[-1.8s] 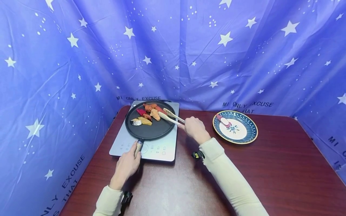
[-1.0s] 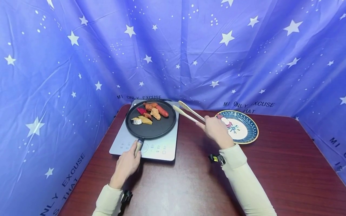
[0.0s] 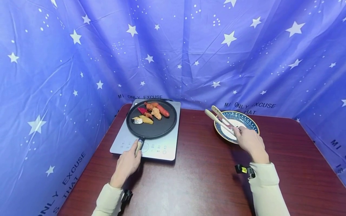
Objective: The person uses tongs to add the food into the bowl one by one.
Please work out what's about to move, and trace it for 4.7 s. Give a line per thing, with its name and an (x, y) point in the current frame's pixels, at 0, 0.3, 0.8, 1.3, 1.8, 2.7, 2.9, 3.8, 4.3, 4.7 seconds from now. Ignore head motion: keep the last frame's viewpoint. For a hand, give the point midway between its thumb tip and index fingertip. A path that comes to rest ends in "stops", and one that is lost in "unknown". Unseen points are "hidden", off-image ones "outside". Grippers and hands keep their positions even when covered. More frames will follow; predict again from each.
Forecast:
cream kitchen tongs: (226, 123) (235, 125) (241, 127) (241, 132) (240, 132) (240, 132) (240, 131) (239, 128) (239, 127) (239, 125)
pink and white sushi piece: (225, 121) (225, 121) (225, 121) (225, 121) (227, 120) (226, 120) (226, 118) (225, 115) (225, 112) (223, 110)
right hand: (241, 132) (250, 133) (256, 134) (255, 140) (251, 141) (251, 143) (252, 142) (252, 140) stops

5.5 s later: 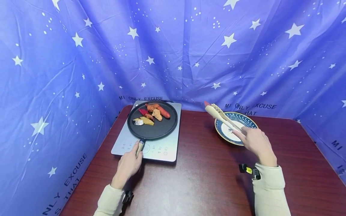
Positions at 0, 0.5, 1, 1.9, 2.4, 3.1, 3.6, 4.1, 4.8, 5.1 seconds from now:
cream kitchen tongs: (229, 122) (219, 120) (207, 121) (187, 126) (182, 129) (176, 132) (173, 132) (170, 132) (167, 132) (166, 132)
pink and white sushi piece: (211, 107) (202, 106) (188, 108) (168, 118) (162, 122) (157, 127) (154, 127) (151, 127) (149, 127) (147, 127)
right hand: (244, 135) (235, 133) (222, 133) (202, 136) (196, 138) (190, 139) (187, 139) (184, 139) (181, 138) (179, 138)

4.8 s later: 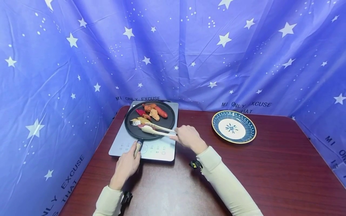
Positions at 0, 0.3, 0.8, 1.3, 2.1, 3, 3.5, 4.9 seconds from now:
cream kitchen tongs: (164, 131) (163, 131) (161, 131) (163, 131) (177, 127) (216, 127) (230, 133) (244, 140)
right hand: (178, 138) (177, 138) (175, 137) (177, 137) (192, 135) (230, 137) (244, 143) (258, 154)

